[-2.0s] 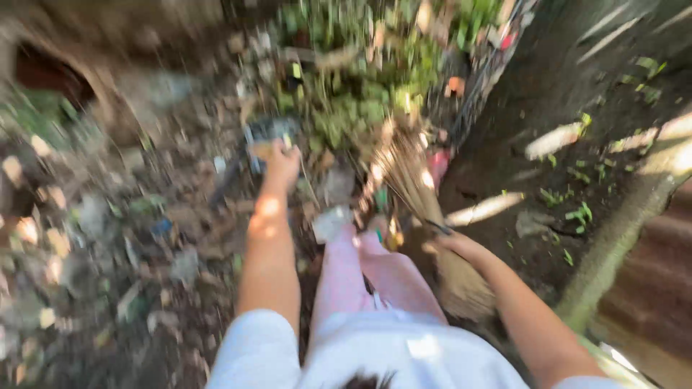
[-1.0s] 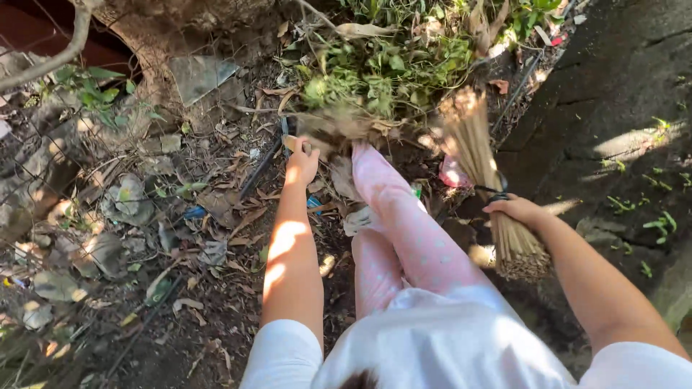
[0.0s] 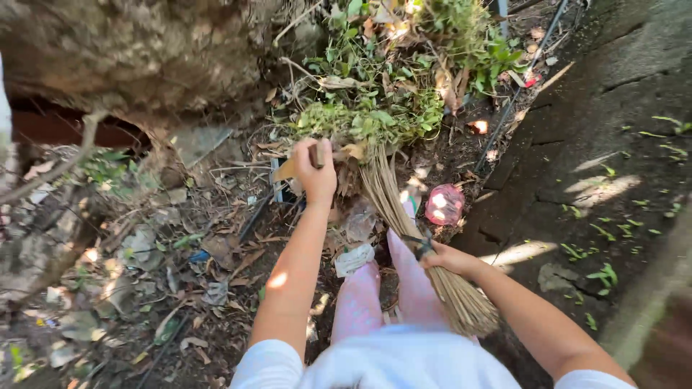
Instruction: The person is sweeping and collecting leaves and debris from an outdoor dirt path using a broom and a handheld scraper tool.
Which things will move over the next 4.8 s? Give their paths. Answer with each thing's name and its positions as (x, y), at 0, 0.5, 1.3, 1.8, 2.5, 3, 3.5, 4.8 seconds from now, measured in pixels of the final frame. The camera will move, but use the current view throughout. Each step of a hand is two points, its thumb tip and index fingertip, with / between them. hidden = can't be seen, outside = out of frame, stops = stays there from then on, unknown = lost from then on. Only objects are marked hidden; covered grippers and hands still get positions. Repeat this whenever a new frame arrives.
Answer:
stick broom with black binding: (411, 236) (506, 148) (526, 83) (518, 81) (472, 101) (528, 121) (493, 274) (325, 290)
blue dustpan with wooden handle: (294, 175) (360, 39) (443, 32) (422, 24) (385, 29) (373, 70) (304, 205) (290, 218)
bunch of green weeds and dry leaves: (368, 108) outside outside outside outside (398, 52) stops
clear crumpled plastic bag: (360, 221) (360, 221) (360, 221) (360, 221) (360, 221) (360, 221) (360, 221) (307, 204)
white plastic scrap: (354, 259) (354, 259) (354, 259) (354, 259) (354, 259) (354, 259) (354, 259) (288, 260)
left hand: (328, 144)/(317, 146) outside outside outside outside (337, 35)/(322, 27) (290, 159)/(267, 132) (293, 239)/(286, 229)
right hand: (422, 264)/(417, 250) (524, 177)/(505, 170) (538, 145)/(544, 104) (512, 105)/(532, 95) (470, 136)/(477, 117) (526, 185)/(553, 158) (473, 308)/(489, 290) (332, 327)/(336, 325)

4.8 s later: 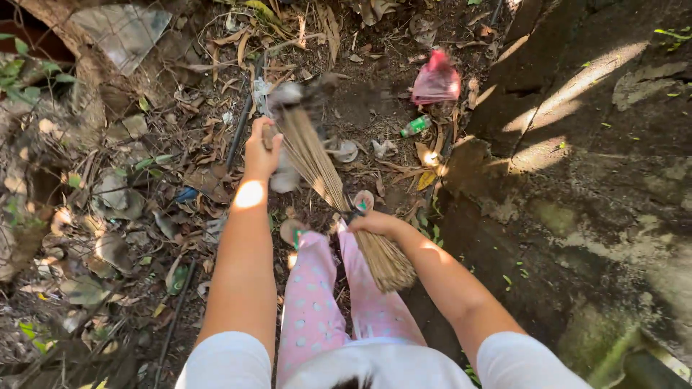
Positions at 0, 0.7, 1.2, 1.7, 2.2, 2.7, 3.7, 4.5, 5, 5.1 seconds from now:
stick broom with black binding: (333, 194) (426, 167) (466, 145) (336, 193) (362, 187) (361, 195) outside outside outside outside
blue dustpan with wooden handle: (270, 108) (269, 110) (262, 105) (261, 109) (253, 108) (252, 116) outside outside outside outside
pink plastic bag: (436, 82) (411, 76) (371, 92) (312, 87) (312, 95) (289, 90) outside hidden hidden hidden
clear crumpled plastic bag: (290, 97) (318, 115) (318, 115) (291, 115) (285, 115) (271, 126) outside outside hidden hidden
white plastic scrap: (285, 176) (239, 174) stops
left hand: (280, 135)/(269, 122) (275, 138)/(263, 124) (274, 138)/(262, 125) (270, 140)/(260, 127) (281, 141)/(265, 129) (244, 121)/(235, 123) outside outside outside (289, 40)/(263, 27)
right hand: (350, 229)/(353, 230) (424, 194)/(429, 198) (454, 182)/(463, 187) (345, 221)/(353, 225) (366, 216)/(367, 217) (377, 239)/(375, 230) outside outside (516, 32)/(521, 40) (508, 54)/(508, 60)

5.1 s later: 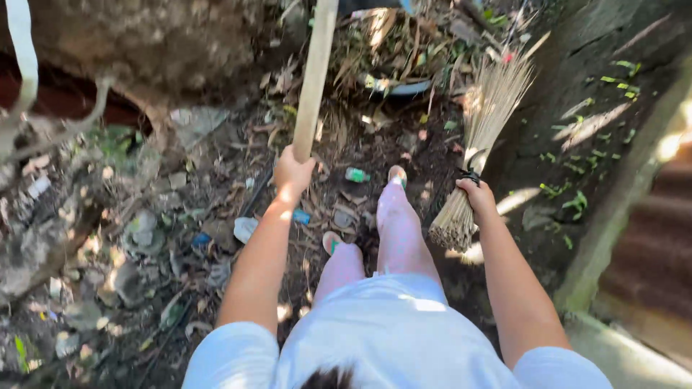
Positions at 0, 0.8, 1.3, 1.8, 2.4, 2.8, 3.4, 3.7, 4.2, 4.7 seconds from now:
stick broom with black binding: (478, 151) (453, 174) (367, 175) (258, 261) outside outside outside outside outside outside
blue dustpan with wooden handle: (362, 5) (301, 178) (286, 235) (236, 333) outside outside outside outside outside hidden
left hand: (314, 158)/(298, 146) (300, 227)/(301, 231) (279, 256)/(281, 264) (250, 356)/(259, 362) outside outside outside outside outside outside
right hand: (460, 181)/(461, 184) (447, 178)/(444, 184) (377, 175)/(379, 190) (248, 260)/(247, 272) outside outside outside outside outside outside

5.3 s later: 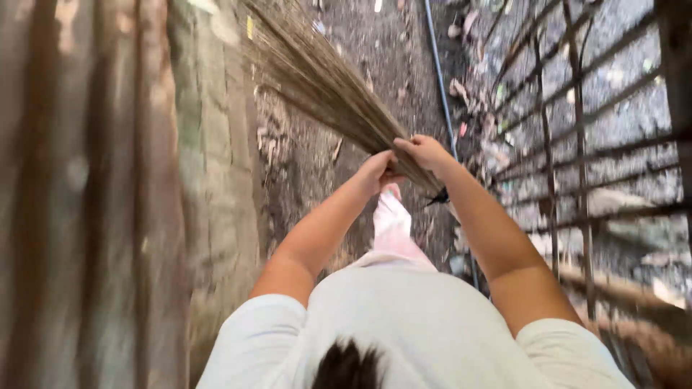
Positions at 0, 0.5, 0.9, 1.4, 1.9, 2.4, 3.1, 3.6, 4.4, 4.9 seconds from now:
stick broom with black binding: (351, 113) outside outside outside outside outside outside outside hidden hidden
left hand: (397, 153)/(403, 156) outside outside outside outside outside outside outside unknown
right hand: (397, 142)/(405, 151) outside outside outside outside outside outside outside unknown

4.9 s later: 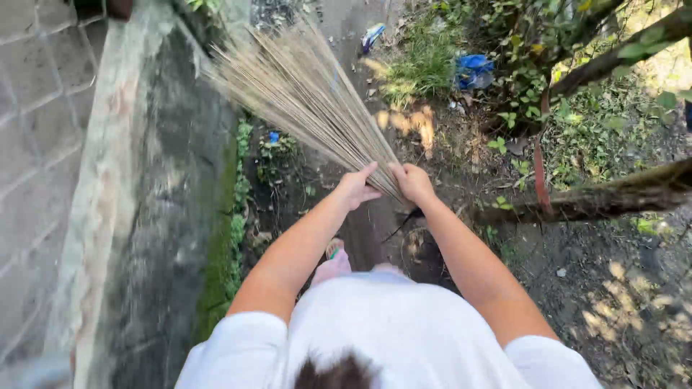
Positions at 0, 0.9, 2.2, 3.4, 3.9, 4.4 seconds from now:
stick broom with black binding: (341, 135) (296, 8) outside outside outside (304, 13)
blue and yellow wrapper: (372, 37) (372, 37) (372, 37) (372, 37) outside hidden
purple wrapper: hidden hidden hidden outside outside (328, 7)
thin blue plastic strip: hidden (314, 163) (314, 163) (314, 163) (314, 163) (309, 13)
left hand: (372, 151)/(375, 155) (289, 12)/(295, 24) outside outside outside outside/(292, 10)
right hand: (389, 159)/(395, 159) (326, 52)/(332, 53) outside outside outside (296, 6)/(295, 20)

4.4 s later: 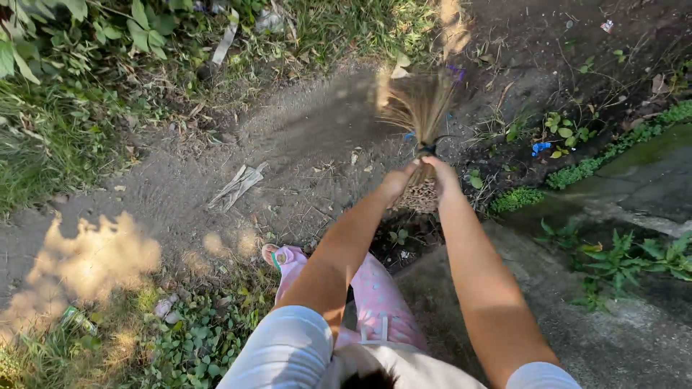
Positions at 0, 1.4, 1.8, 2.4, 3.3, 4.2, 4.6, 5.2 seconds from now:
stick broom with black binding: (424, 140) outside outside outside outside outside outside outside
purple wrapper: (457, 73) (623, 39) stops
left hand: (418, 161)/(417, 168) outside outside outside outside outside outside outside
right hand: (423, 159)/(426, 160) outside outside outside outside outside outside outside

